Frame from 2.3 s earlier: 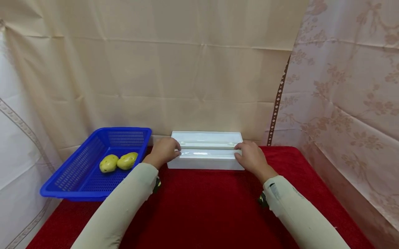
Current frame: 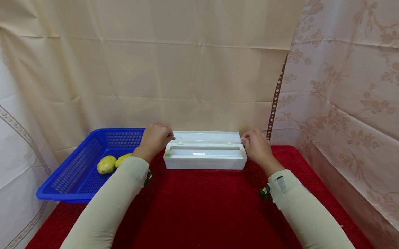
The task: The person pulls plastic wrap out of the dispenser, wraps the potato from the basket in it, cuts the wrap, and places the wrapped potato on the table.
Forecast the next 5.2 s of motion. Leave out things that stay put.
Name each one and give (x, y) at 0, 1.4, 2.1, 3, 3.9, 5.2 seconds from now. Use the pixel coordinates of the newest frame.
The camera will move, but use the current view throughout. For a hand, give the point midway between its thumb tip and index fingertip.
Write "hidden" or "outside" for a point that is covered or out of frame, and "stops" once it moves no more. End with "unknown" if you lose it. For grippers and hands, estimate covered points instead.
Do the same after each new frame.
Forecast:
clear plastic wrap: (205, 146) (208, 138) (208, 135) (208, 133) (210, 132) (211, 165)
left hand: (174, 138) (170, 123) (168, 117) (166, 114) (163, 112) (158, 177)
right hand: (244, 139) (252, 125) (256, 119) (262, 115) (270, 112) (285, 170)

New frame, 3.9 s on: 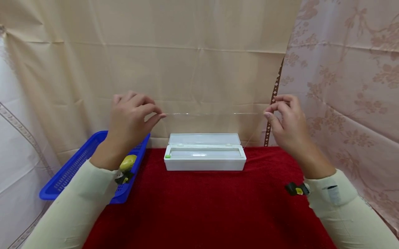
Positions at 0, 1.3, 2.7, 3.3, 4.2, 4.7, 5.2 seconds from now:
clear plastic wrap: (209, 133) (210, 164) (209, 199) stops
left hand: (163, 114) (159, 176) (168, 245) (170, 235) (168, 209) (167, 213) (170, 209)
right hand: (267, 113) (282, 169) (260, 236) (254, 234) (241, 191) stops

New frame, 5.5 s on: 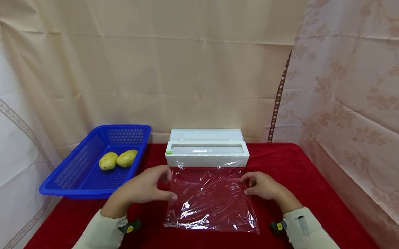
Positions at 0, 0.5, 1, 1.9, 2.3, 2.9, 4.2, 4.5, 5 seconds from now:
yellow potato: (127, 158) (127, 158) (127, 158) (127, 158) (127, 158) (127, 158) (137, 133) (141, 131) (154, 140)
left hand: (173, 188) (157, 147) (143, 136) (132, 143) (130, 151) (127, 155) (137, 131) (140, 129) (151, 138)

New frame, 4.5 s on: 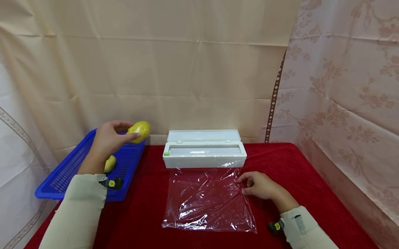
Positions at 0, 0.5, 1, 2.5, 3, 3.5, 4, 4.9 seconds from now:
yellow potato: (138, 132) (151, 140) (160, 148) (209, 193) (210, 201) stops
left hand: (137, 130) (149, 139) (157, 148) (207, 191) (209, 199) (210, 198) (210, 197) (198, 195)

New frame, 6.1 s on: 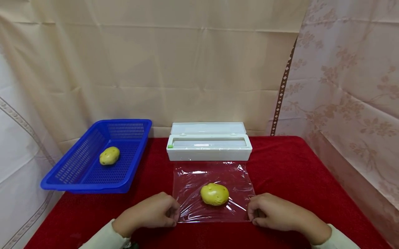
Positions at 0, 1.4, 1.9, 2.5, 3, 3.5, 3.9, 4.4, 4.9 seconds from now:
left hand: (176, 223) (175, 204) (176, 195) (178, 189) (182, 189) (182, 193) (180, 193) (178, 190) (184, 187)
right hand: (253, 222) (255, 207) (253, 197) (249, 193) (246, 196) (246, 197) (248, 195) (249, 195) (248, 192)

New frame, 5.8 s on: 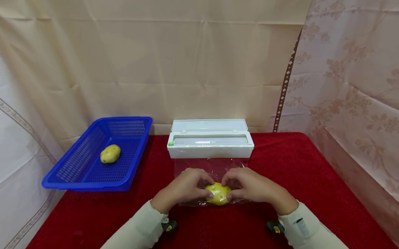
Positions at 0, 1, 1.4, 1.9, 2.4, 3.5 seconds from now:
clear plastic wrap: (213, 177) (214, 176) (214, 175) (213, 173) (212, 171) (212, 165)
yellow potato: (218, 194) (218, 194) (218, 191) (217, 189) (216, 186) (215, 178)
left hand: (215, 192) (213, 188) (212, 185) (209, 181) (211, 178) (209, 176)
right hand: (225, 192) (224, 187) (225, 185) (224, 190) (223, 187) (223, 179)

